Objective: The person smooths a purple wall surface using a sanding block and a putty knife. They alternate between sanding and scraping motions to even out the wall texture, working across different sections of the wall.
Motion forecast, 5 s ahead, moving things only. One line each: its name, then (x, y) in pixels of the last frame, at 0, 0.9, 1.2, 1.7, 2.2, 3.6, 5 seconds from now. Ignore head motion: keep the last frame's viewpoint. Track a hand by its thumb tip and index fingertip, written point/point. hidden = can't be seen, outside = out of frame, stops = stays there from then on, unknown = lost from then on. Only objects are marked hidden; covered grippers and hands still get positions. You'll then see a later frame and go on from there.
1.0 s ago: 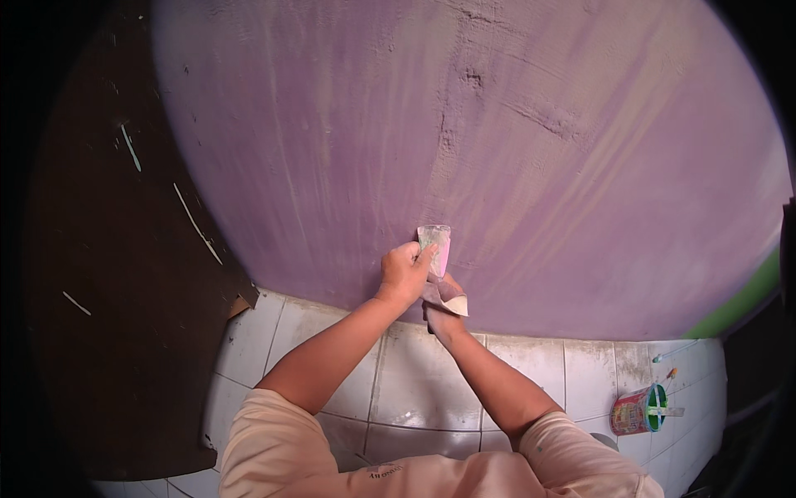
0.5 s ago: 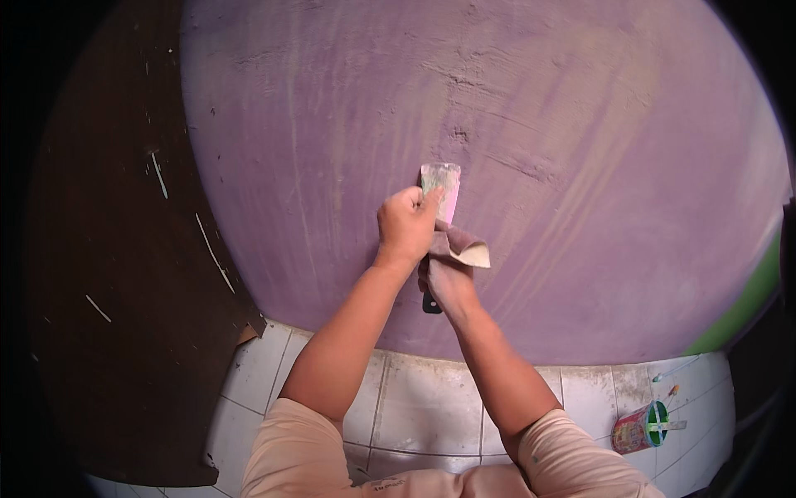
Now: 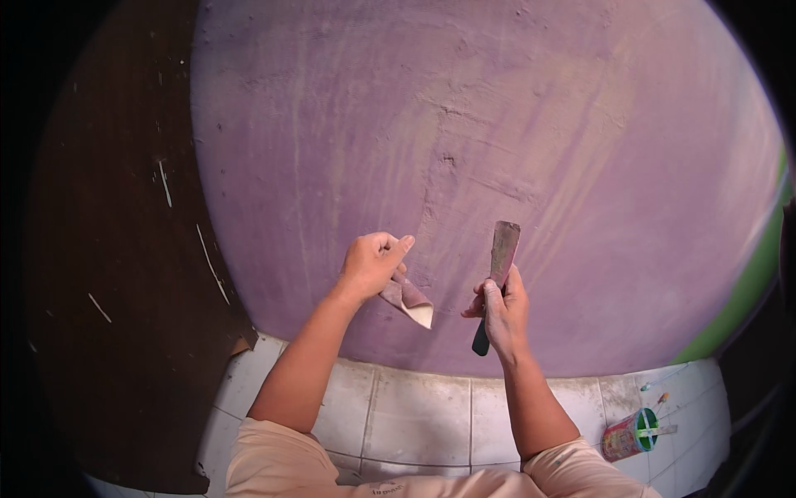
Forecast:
putty knife with teal handle: (495, 284) (412, 339) (413, 354) (414, 326) (421, 348) (415, 387) (412, 335)
folded sandpaper sheet: (408, 299) (421, 344) (419, 350) (434, 323) (439, 334) (424, 374) (430, 335)
left hand: (417, 248)/(408, 266) (412, 306)/(408, 319) (412, 314)/(411, 324) (418, 284)/(417, 297) (422, 301)/(420, 313) (411, 346)/(404, 355) (413, 294)/(408, 307)
right hand: (485, 276)/(474, 270) (401, 332)/(399, 330) (405, 335)/(403, 336) (406, 312)/(400, 312) (409, 328)/(405, 328) (404, 367)/(401, 370) (398, 326)/(396, 321)

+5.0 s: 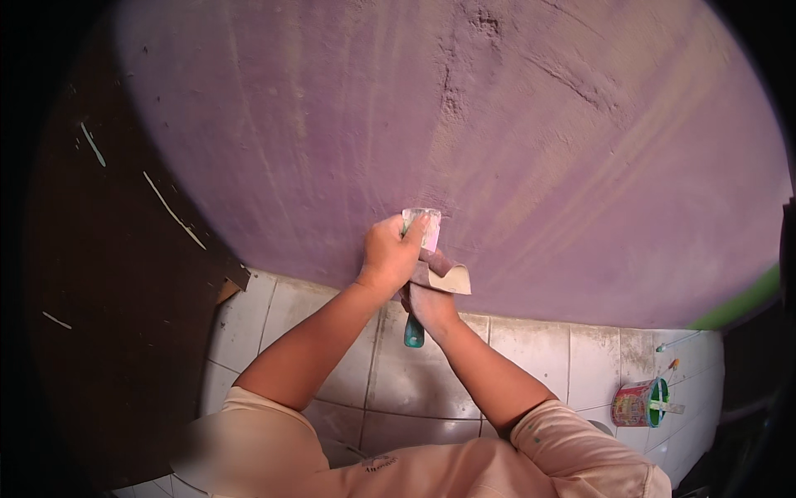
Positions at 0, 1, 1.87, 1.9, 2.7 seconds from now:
putty knife with teal handle: (419, 274) (433, 272) (420, 326) (419, 328) (433, 282)
folded sandpaper sheet: (442, 275) (454, 280) (429, 299) (430, 302) (451, 285)
left hand: (421, 222)/(415, 236) (436, 221)/(430, 240) (423, 265)/(423, 283) (422, 269)/(422, 285) (428, 225)/(425, 242)
right hand: (402, 264)/(399, 255) (412, 270)/(414, 257) (411, 298)/(408, 304) (410, 302)/(407, 308) (414, 270)/(414, 260)

